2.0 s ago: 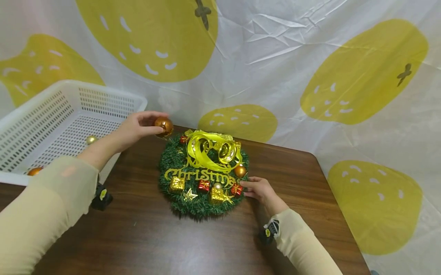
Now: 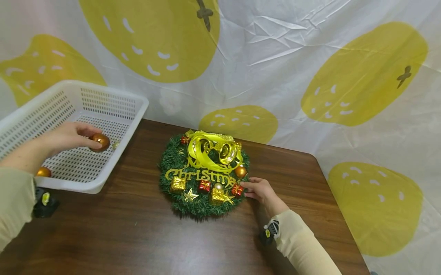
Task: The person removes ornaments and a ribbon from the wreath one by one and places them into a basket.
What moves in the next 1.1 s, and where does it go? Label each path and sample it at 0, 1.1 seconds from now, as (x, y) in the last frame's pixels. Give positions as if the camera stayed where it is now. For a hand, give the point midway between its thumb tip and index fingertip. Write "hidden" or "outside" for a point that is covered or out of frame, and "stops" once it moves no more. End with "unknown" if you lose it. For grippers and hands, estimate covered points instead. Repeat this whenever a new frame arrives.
left hand: (113, 139) (178, 132)

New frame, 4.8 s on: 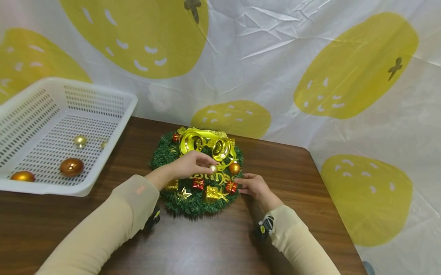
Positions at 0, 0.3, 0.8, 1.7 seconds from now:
small pale gold ball ornament: (213, 168) (212, 165) (207, 157) (184, 136)
left hand: (218, 167) (217, 164) (212, 154) (193, 134)

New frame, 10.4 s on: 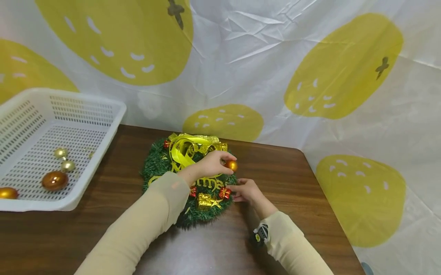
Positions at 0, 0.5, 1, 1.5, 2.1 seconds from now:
matte orange ball ornament: (231, 165) (230, 158) (222, 151) (208, 143) (186, 135)
left hand: (237, 164) (235, 157) (227, 151) (214, 142) (194, 135)

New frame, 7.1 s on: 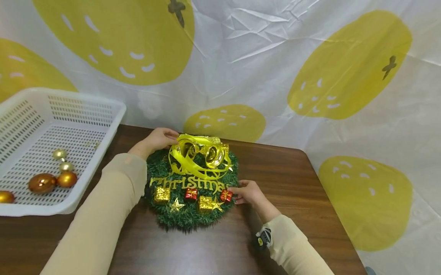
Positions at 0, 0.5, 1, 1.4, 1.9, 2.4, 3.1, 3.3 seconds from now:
yellow satin ribbon: (187, 155) (186, 154) (185, 150) (176, 145) (173, 135) (169, 128) (164, 126) hidden
left hand: (184, 138) (182, 138) (174, 136) (171, 131) (165, 127) (158, 120) (150, 118) unknown

